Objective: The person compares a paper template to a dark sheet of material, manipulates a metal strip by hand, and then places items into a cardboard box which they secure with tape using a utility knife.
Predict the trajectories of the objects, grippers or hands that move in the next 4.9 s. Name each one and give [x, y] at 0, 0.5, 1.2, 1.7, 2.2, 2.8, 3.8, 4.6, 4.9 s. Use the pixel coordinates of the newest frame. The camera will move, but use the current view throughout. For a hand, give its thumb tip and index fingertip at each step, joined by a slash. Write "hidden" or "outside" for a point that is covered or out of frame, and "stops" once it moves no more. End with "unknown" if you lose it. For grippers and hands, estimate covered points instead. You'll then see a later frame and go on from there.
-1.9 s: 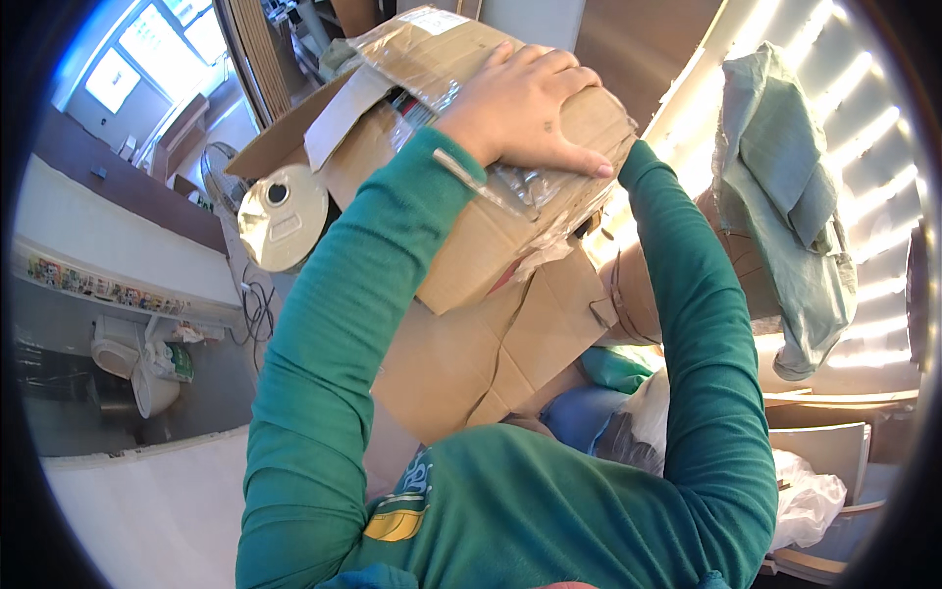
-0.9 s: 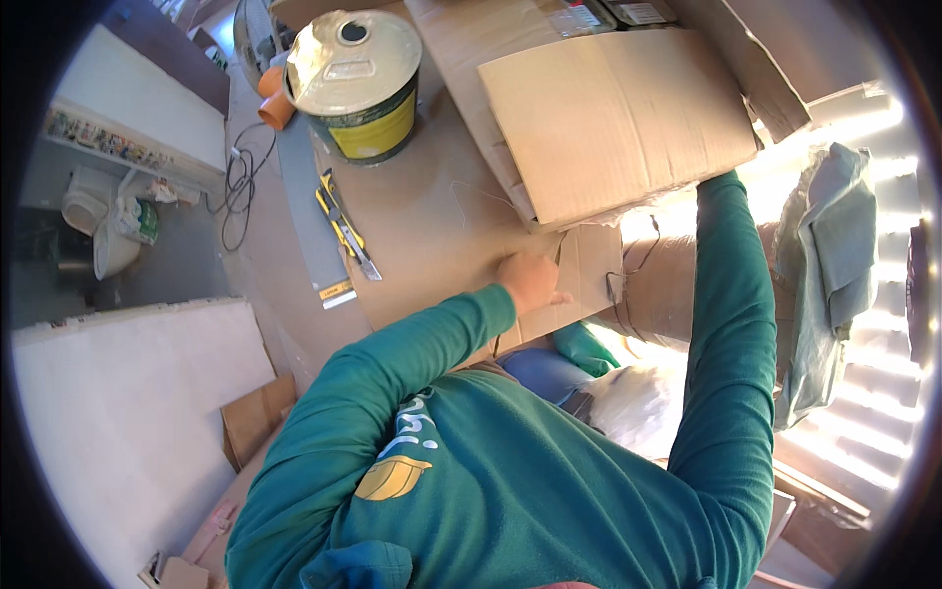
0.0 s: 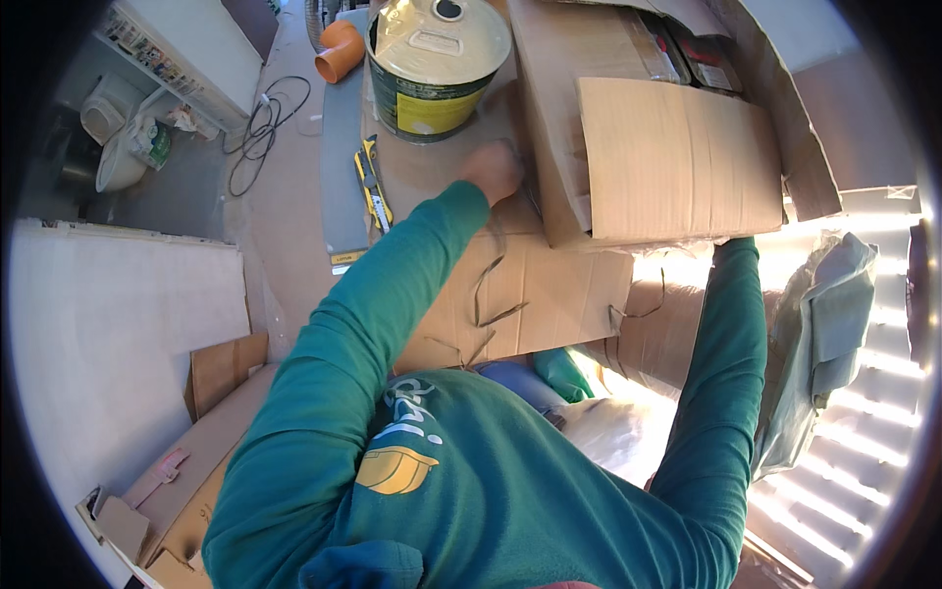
open cardboard box: [662, 130] [655, 105] [679, 119] [660, 108] [666, 119] [666, 119] [637, 142] stops
thin brown tying strip: [486, 272] [504, 245] [500, 233] [504, 215] [517, 124] outside [745, 48] [741, 40] [704, 29]
left hand: [517, 164]/[509, 171] [516, 114]/[517, 129] [519, 80]/[522, 94] [504, 97]/[511, 96] [513, 100]/[504, 105] outside [673, 20]/outside [682, 91]/[709, 72] [674, 24]/[671, 18]
right hand: [722, 181]/[719, 176] [713, 176]/[710, 171] [712, 204]/[709, 200] [715, 191]/[712, 187] [748, 174]/[743, 171] [853, 117]/[839, 103] [715, 21]/[695, 41] [717, 19]/[678, 12] [717, 17]/[674, 11]

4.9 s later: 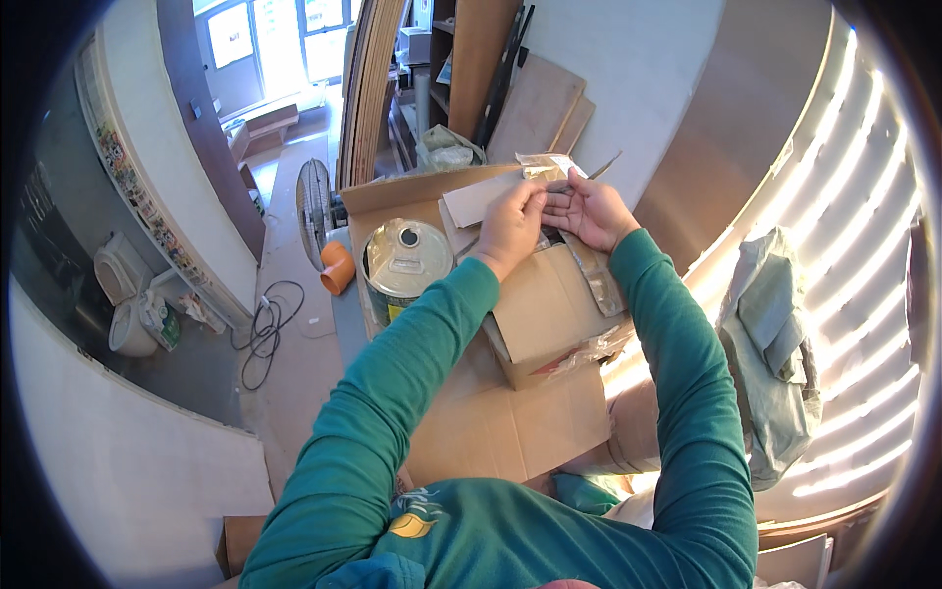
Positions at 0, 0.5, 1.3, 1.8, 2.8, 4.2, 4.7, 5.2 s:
thin brown tying strip: [562, 187] [542, 188] [542, 201] [546, 192] [567, 175] [546, 193] [540, 221] [550, 183]
left hand: [543, 196]/[541, 192] [521, 141]/[519, 150] [539, 219]/[535, 196] [519, 189]/[510, 209] [572, 153]/[557, 167] [536, 192]/[544, 205] [520, 217]/[525, 230] [550, 191]/[556, 201]
right hand: [571, 168]/[543, 183] [554, 185]/[545, 200] [541, 194]/[542, 208] [567, 168]/[570, 189] [562, 179]/[560, 184] [579, 136]/[586, 176] [577, 154]/[590, 188] [577, 158]/[579, 189]

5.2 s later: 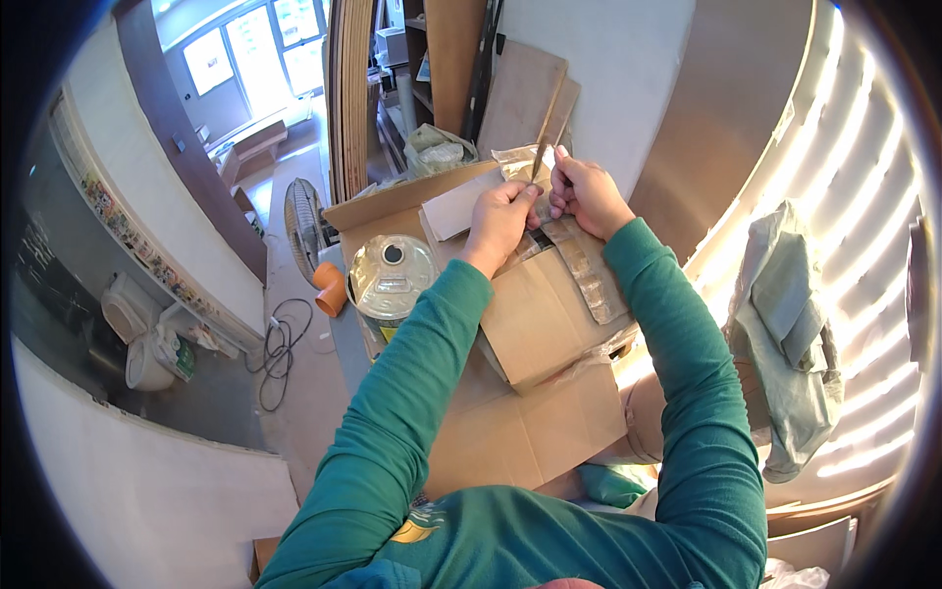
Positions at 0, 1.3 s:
right hand: [560, 149]/[566, 183] [541, 207]/[545, 208]

